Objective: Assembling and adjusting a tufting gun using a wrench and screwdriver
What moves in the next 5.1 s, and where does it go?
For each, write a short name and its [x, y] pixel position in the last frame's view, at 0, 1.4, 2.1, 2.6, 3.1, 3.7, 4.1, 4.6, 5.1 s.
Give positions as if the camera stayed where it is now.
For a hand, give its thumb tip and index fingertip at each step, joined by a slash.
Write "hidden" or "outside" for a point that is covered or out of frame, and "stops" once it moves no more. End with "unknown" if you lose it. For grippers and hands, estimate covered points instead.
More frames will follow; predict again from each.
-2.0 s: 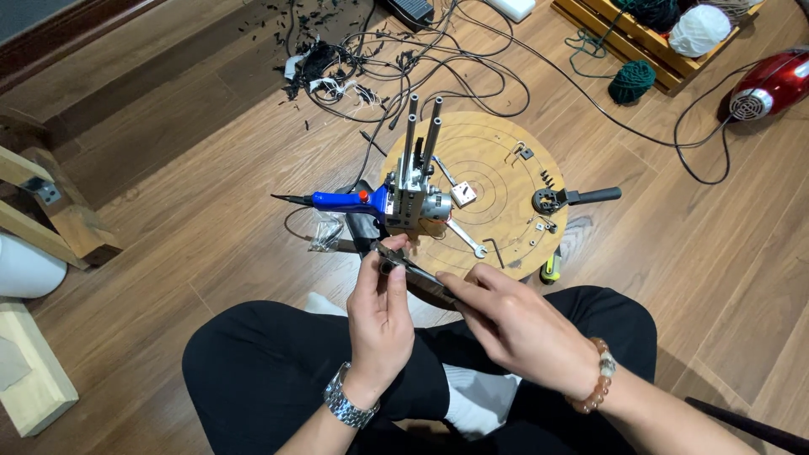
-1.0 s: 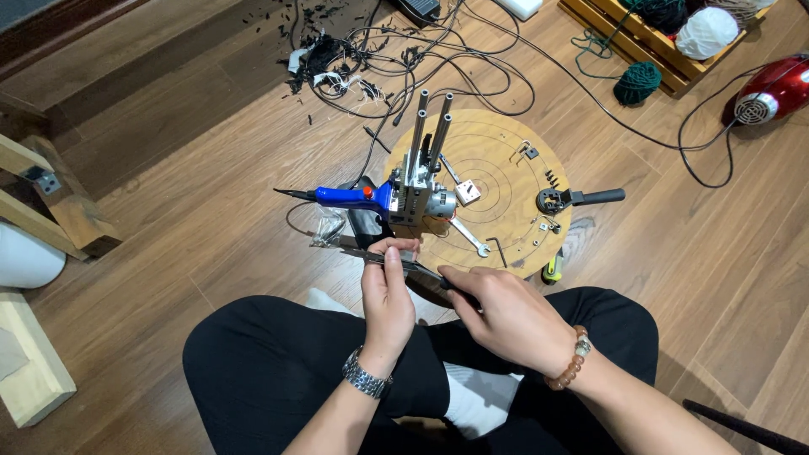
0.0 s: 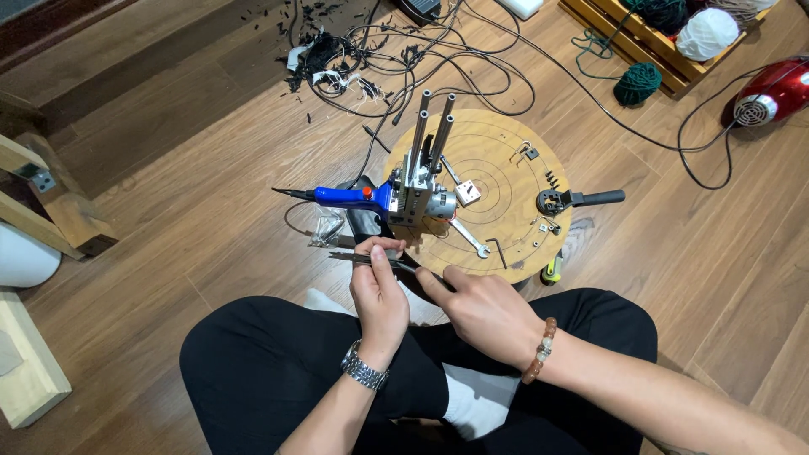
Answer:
metal scissor blade assembly: [369, 259] [387, 258] [388, 261] [398, 263] [404, 259] [406, 259] [407, 261] [405, 260] [415, 262]
black-handled screwdriver: [423, 274] [429, 269] [432, 269] [440, 271] [456, 270] [460, 270] stops
left hand: [373, 248]/[392, 245] [392, 248]/[408, 248] [395, 252]/[410, 250] [404, 254]/[419, 252] [413, 253]/[425, 247] [415, 252]/[427, 247] [416, 254]/[428, 249] [412, 253]/[423, 248] [423, 252]/[435, 247]
right hand: [451, 299]/[416, 267] [446, 286]/[431, 274] [455, 279]/[446, 281] [465, 283]/[459, 288] [471, 279]/[472, 280] [464, 272]/[474, 284] [465, 267]/[474, 281] [471, 280]/[472, 285] [463, 279]/[458, 282]

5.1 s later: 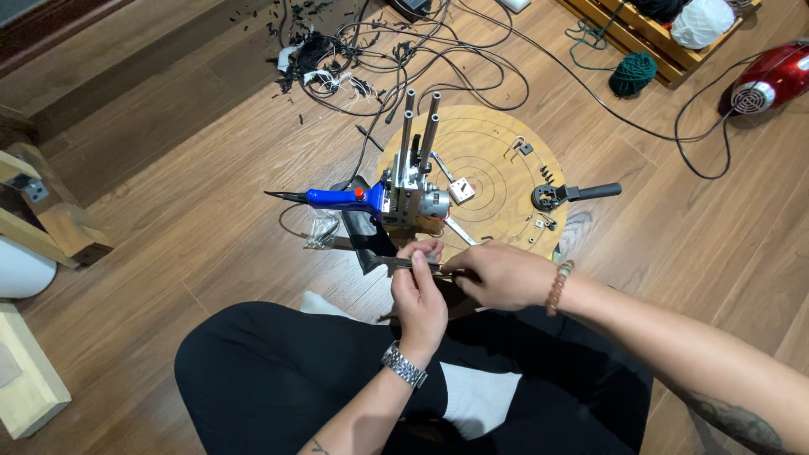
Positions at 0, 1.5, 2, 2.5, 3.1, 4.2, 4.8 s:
right hand: [455, 280]/[451, 282] [464, 266]/[464, 274] [464, 280]/[474, 283] [466, 275]/[473, 275] [466, 274]/[473, 271] [472, 273]/[466, 267] [463, 276]/[470, 268]

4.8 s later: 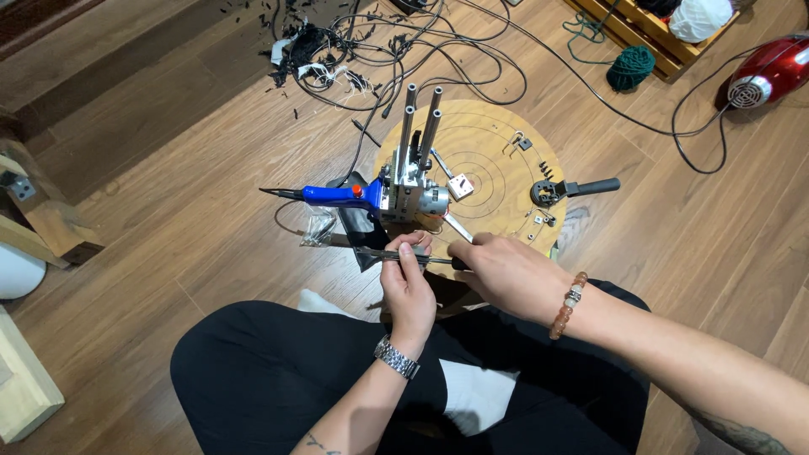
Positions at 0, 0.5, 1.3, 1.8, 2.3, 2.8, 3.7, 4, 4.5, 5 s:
right hand: [464, 275]/[470, 267] [461, 274]/[465, 268] [466, 257]/[470, 271] [467, 260]/[470, 268] [462, 273]/[473, 269] [473, 269]/[467, 268] [467, 266]/[466, 272] [470, 271]/[467, 272] [471, 268]/[472, 269] [468, 267]/[483, 277]

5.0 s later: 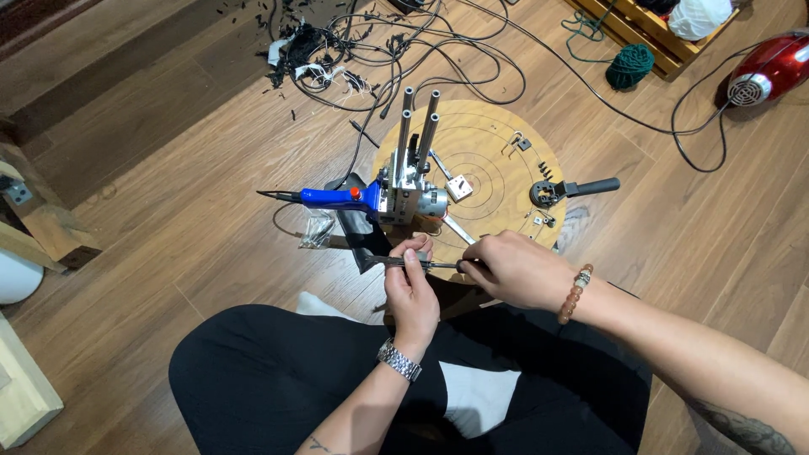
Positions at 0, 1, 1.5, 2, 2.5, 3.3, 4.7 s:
right hand: [467, 270]/[482, 280] [469, 279]/[463, 272] [467, 278]/[468, 266] [465, 280]/[463, 266] [463, 280]/[469, 269] [466, 275]/[471, 271] [467, 269]/[469, 263]

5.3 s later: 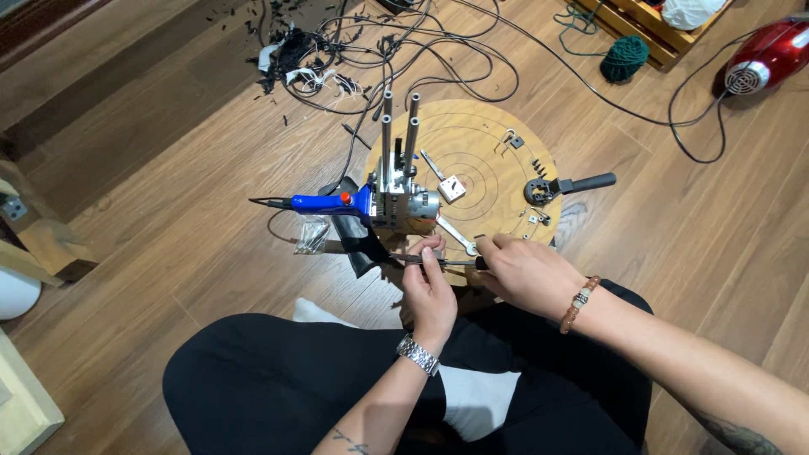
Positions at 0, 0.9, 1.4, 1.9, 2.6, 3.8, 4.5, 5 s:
black-handled screwdriver: [480, 263] [491, 260] [491, 261] [486, 257] [479, 258] [505, 250] stops
right hand: [476, 275]/[491, 262] [483, 266]/[500, 268] [484, 265]/[498, 268] [483, 266]/[497, 261] [480, 270]/[487, 256] [468, 264]/[477, 262] [463, 263]/[467, 261] [462, 264]/[470, 267]

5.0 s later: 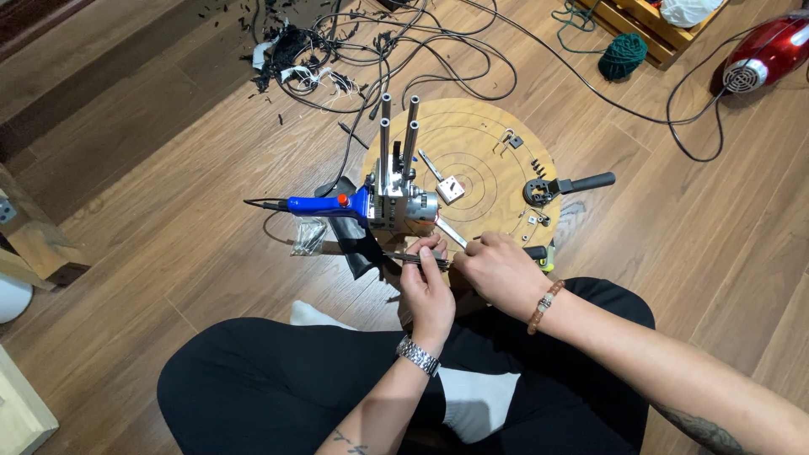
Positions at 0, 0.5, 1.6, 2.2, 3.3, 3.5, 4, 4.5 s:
left hand: [424, 251]/[433, 242] [423, 251]/[432, 242] [423, 251]/[430, 240] [428, 249]/[429, 241] [435, 244]/[435, 239] [445, 247]/[436, 239] stops
right hand: [463, 268]/[471, 270] [461, 258]/[466, 268] [445, 265]/[451, 269] [455, 267]/[461, 262] [465, 259]/[459, 247] [465, 262]/[459, 249] [472, 266]/[463, 251] [471, 266]/[465, 258]

